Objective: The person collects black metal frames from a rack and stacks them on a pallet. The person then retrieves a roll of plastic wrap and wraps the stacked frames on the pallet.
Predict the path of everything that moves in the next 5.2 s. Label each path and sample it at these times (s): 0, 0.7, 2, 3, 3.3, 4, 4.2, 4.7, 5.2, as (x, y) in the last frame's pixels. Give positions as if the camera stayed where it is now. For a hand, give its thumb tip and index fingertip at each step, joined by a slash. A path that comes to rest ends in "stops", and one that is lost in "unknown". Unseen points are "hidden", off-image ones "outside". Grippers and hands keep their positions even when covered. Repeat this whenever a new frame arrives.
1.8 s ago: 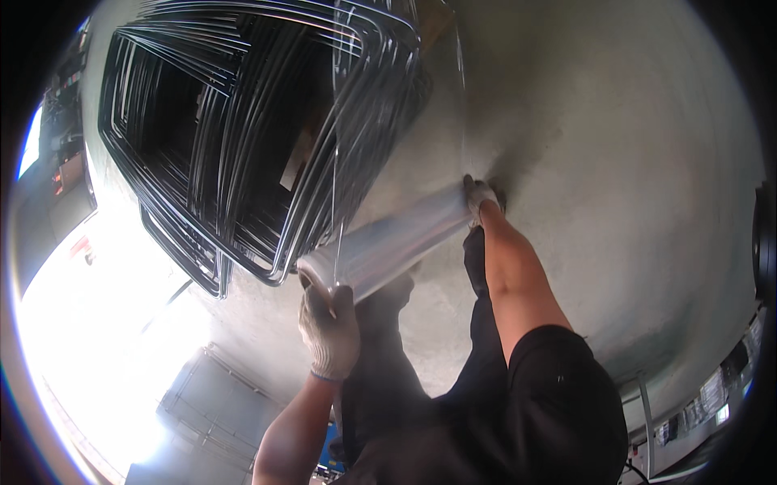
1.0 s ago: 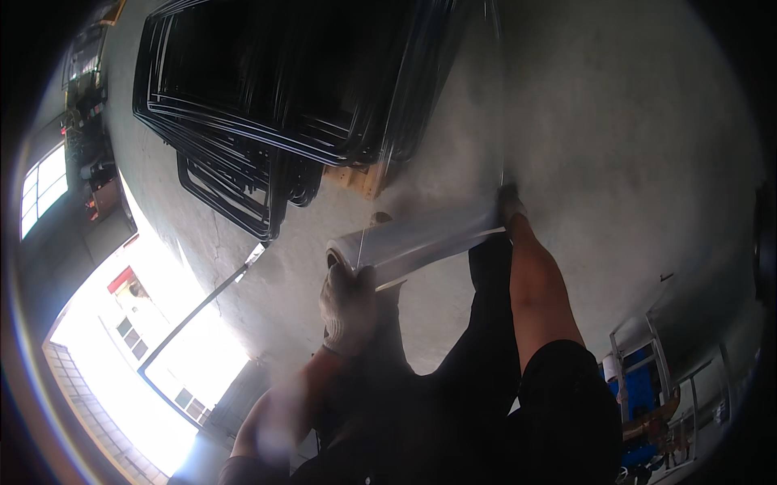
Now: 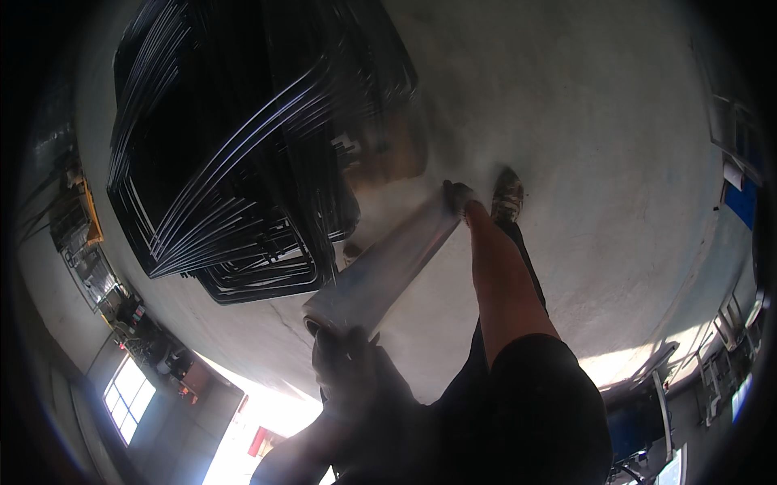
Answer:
roll of clear plastic wrap: (385, 267) (331, 295) (238, 287) (196, 267) (188, 260) (164, 249) (158, 233) (142, 211) (128, 177)
left hand: (371, 337)/(351, 331) (299, 355)/(288, 335) (209, 333)/(203, 320) (176, 309)/(170, 294) (165, 301)/(161, 282) (141, 282)/(139, 269) (134, 267)/(132, 256) (117, 244)/(119, 238) (98, 210)/(98, 200)
right hand: (443, 182)/(450, 191) (405, 225)/(411, 228) (322, 252)/(324, 251) (257, 241)/(262, 237) (252, 246)/(253, 243) (214, 237)/(218, 233) (213, 225)/(213, 221) (193, 204)/(197, 201) (177, 181)/(182, 180)

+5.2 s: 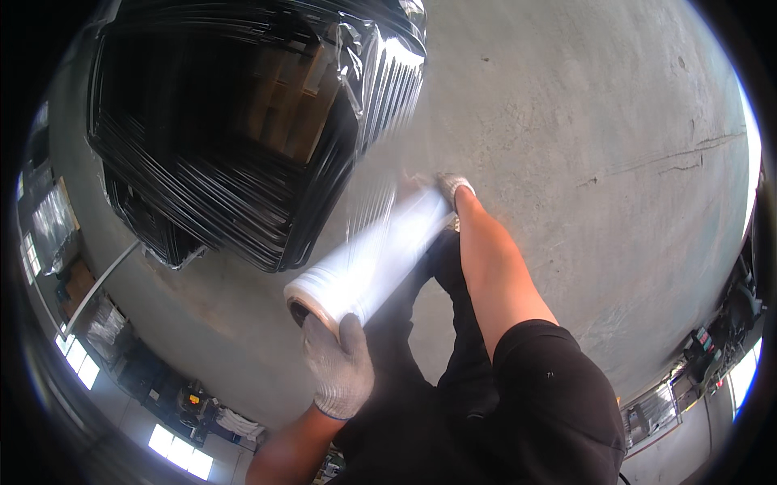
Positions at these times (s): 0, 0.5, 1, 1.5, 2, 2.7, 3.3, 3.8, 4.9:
roll of clear plastic wrap: (373, 255) (331, 250) (320, 271) (282, 302) (248, 284) (207, 267) (180, 260) (170, 267) (153, 234)
left hand: (350, 318)/(326, 314) (287, 281)/(271, 279) (297, 329)/(280, 323) (249, 342)/(237, 333) (213, 313)/(204, 303) (172, 292)/(166, 282) (145, 279)/(143, 266) (136, 281)/(135, 268) (122, 247)/(122, 234)
right hand: (434, 172)/(444, 172) (416, 200)/(418, 208) (403, 219)/(407, 222) (361, 265)/(367, 266) (325, 263)/(331, 267) (281, 260)/(285, 260) (242, 265)/(248, 265) (229, 282)/(232, 280) (205, 252)/(210, 250)

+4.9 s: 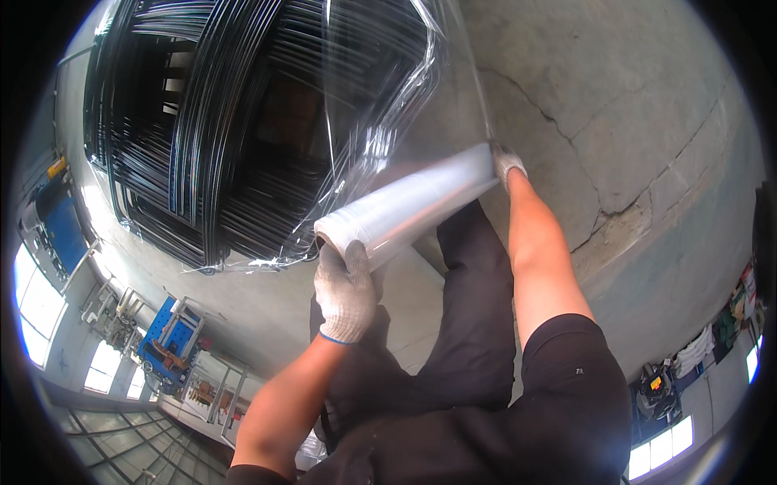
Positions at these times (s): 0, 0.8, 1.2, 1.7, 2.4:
roll of clear plastic wrap: (409, 204) (407, 217) (386, 235) (375, 250) (323, 276)
left hand: (356, 242)/(344, 242) (368, 267)/(357, 267) (350, 293)/(336, 285) (367, 318)/(354, 308) (316, 342)/(297, 336)
right hand: (493, 142)/(498, 147) (481, 141)/(490, 146) (463, 153)/(470, 155) (400, 169)/(405, 171) (395, 218)/(396, 216)

